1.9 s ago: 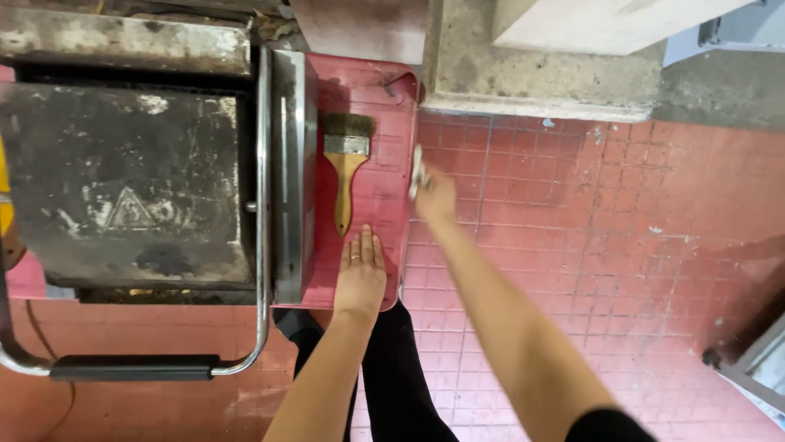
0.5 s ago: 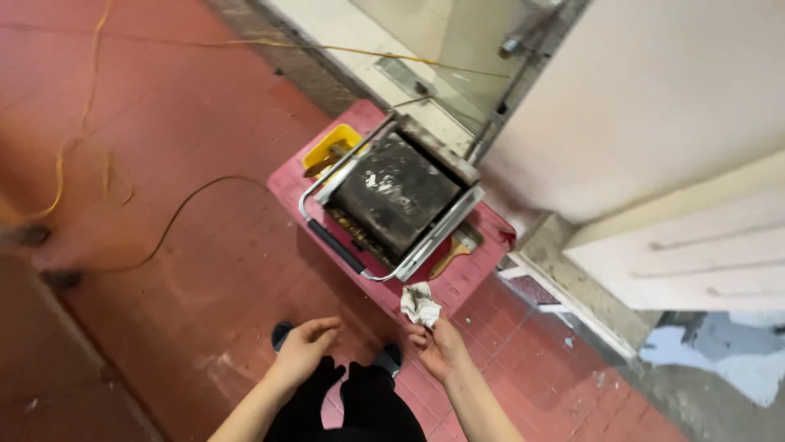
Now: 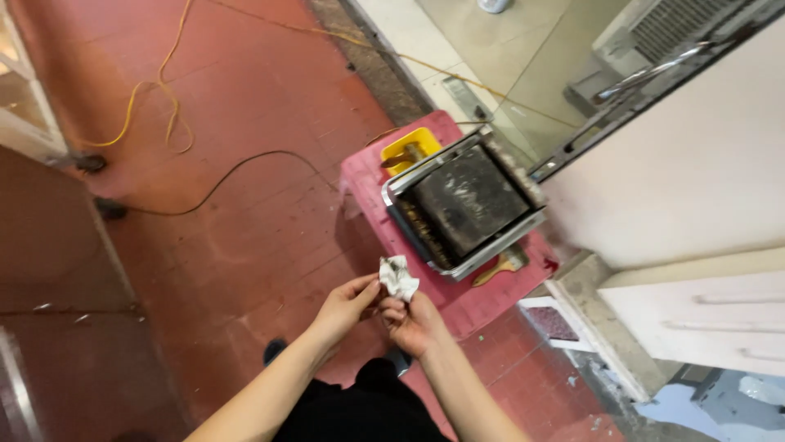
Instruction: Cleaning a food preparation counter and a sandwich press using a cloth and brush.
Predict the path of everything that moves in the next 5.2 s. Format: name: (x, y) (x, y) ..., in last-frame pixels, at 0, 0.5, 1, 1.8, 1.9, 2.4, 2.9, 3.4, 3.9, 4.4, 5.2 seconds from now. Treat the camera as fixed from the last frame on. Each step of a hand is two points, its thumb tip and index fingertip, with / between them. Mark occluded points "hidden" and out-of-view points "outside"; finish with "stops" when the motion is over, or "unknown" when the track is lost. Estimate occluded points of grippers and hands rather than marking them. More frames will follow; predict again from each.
crumpled white wiping tissue: (397, 277) (252, 262) (208, 244) (120, 271) (123, 276) (272, 254) (329, 205) (394, 149) (391, 132) (415, 114) (405, 113)
left hand: (378, 285)/(381, 277) (233, 258)/(248, 255) (184, 241)/(200, 239) (106, 264)/(126, 258) (106, 271)/(130, 262) (147, 263)/(167, 259) (235, 160)/(247, 165) (362, 122)/(359, 131) (396, 138)/(395, 144) (405, 144)/(404, 147) (394, 140)/(396, 143)
right hand: (393, 290)/(389, 278) (248, 275)/(241, 268) (202, 255)/(223, 237) (114, 283)/(130, 266) (124, 285)/(136, 271) (266, 253)/(283, 255) (331, 209)/(341, 209) (394, 152)/(405, 154) (389, 131)/(397, 141) (411, 113)/(421, 118) (402, 118)/(405, 110)

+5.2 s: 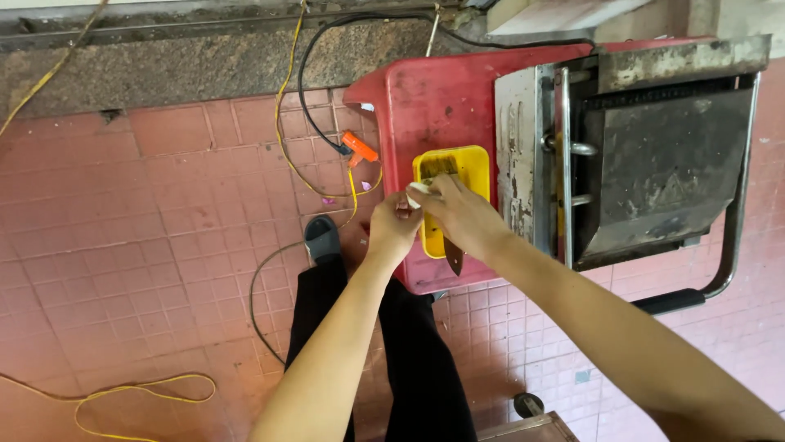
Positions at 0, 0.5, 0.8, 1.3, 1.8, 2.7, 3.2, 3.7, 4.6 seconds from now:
crumpled white wiping tissue: (417, 194) (420, 164) (425, 152) (454, 143) (430, 148) (482, 152) (444, 156) (478, 182) (460, 177)
yellow plastic tub: (451, 196) (454, 205) (449, 203) (448, 206) (457, 203) (451, 210) (463, 214) (467, 211) (453, 215)
brush with dark wooden handle: (448, 215) (446, 223) (445, 221) (442, 206) (453, 235) (439, 207) (476, 220) (459, 206) (441, 213)
left hand: (424, 210)/(419, 200) (426, 210)/(420, 204) (427, 210)/(419, 203) (423, 200)/(412, 190) (422, 168)/(419, 161) (416, 185)/(414, 183) (421, 178)/(419, 178) (430, 177)/(422, 176) (410, 180)/(403, 180)
right hand: (431, 207)/(411, 191) (425, 173)/(411, 159) (430, 168)/(423, 148) (460, 153)/(453, 128) (441, 162)/(432, 151) (483, 164)/(486, 161) (447, 172)/(449, 156) (483, 199)/(484, 191) (456, 197)/(447, 176)

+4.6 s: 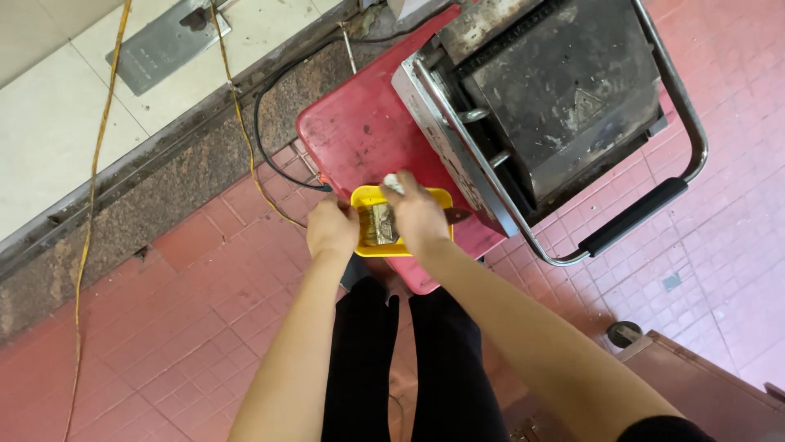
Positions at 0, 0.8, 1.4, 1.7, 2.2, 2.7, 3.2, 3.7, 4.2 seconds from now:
crumpled white wiping tissue: (394, 184) (380, 189) (415, 232) (430, 250) (463, 275) (450, 267) (444, 251) (411, 262) (424, 280)
yellow plastic tub: (401, 221) (391, 222) (392, 219) (389, 219) (393, 221) (391, 222) (391, 221) (389, 219) (352, 215)
brush with dark wooden handle: (394, 222) (383, 220) (388, 225) (388, 225) (399, 227) (402, 222) (405, 212) (402, 210) (362, 204)
left hand: (351, 209)/(349, 210) (340, 208)/(340, 206) (340, 205)/(339, 203) (339, 205)/(337, 202) (342, 205)/(342, 203) (339, 214)/(337, 212) (339, 215)/(338, 212) (338, 214)/(337, 211) (297, 227)/(298, 232)
right hand: (399, 203)/(383, 189) (382, 191)/(381, 189) (438, 211)/(445, 214) (438, 236)/(438, 237) (460, 263)/(465, 265) (452, 256)/(455, 249) (446, 243)/(450, 238) (414, 252)/(415, 257) (426, 277)/(433, 267)

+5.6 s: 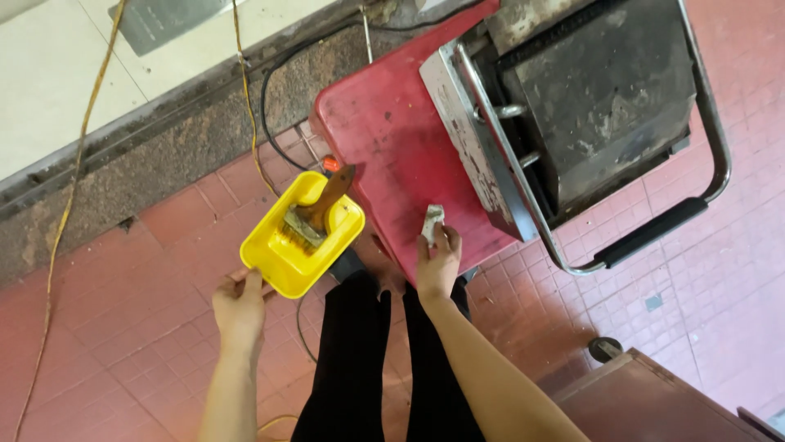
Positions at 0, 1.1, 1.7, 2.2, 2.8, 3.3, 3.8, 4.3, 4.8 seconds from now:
crumpled white wiping tissue: (432, 222) (307, 123) (320, 178) (352, 190) (367, 255) (366, 275) (419, 241) (352, 304) (400, 294)
yellow plastic tub: (303, 235) (251, 235) (252, 243) (256, 249) (266, 239) (289, 228) (332, 193) (364, 176) (439, 172)
brush with dark wooden handle: (316, 214) (263, 210) (261, 217) (263, 222) (274, 213) (301, 206) (352, 179) (386, 171) (446, 181)
left hand: (257, 270)/(254, 270) (198, 276)/(202, 275) (199, 288)/(204, 288) (212, 294)/(219, 293) (221, 288)/(227, 286) (244, 265)/(244, 265) (274, 199)/(269, 201) (306, 156)/(300, 152) (416, 125)/(413, 107)
right hand: (417, 237)/(434, 222) (329, 140)/(319, 125) (337, 170)/(321, 162) (368, 194)/(352, 192) (391, 257)/(379, 251) (388, 281)/(382, 277) (428, 257)/(425, 255) (375, 314)/(362, 299) (419, 309)/(413, 294)

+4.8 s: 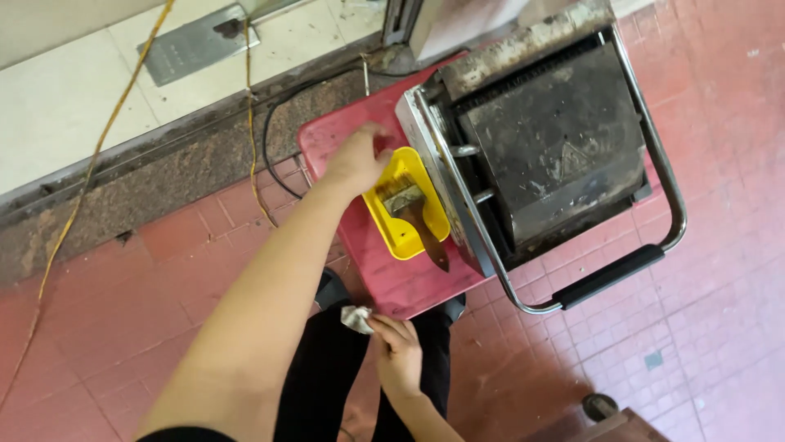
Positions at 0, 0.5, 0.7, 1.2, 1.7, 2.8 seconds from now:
crumpled white wiping tissue: (357, 319) (374, 301) (324, 395) outside outside outside
left hand: (379, 158)/(380, 142) (218, 426)/(230, 397) outside outside outside outside
right hand: (375, 337)/(369, 320) (386, 325)/(377, 312) (363, 421)/(359, 404) outside outside outside

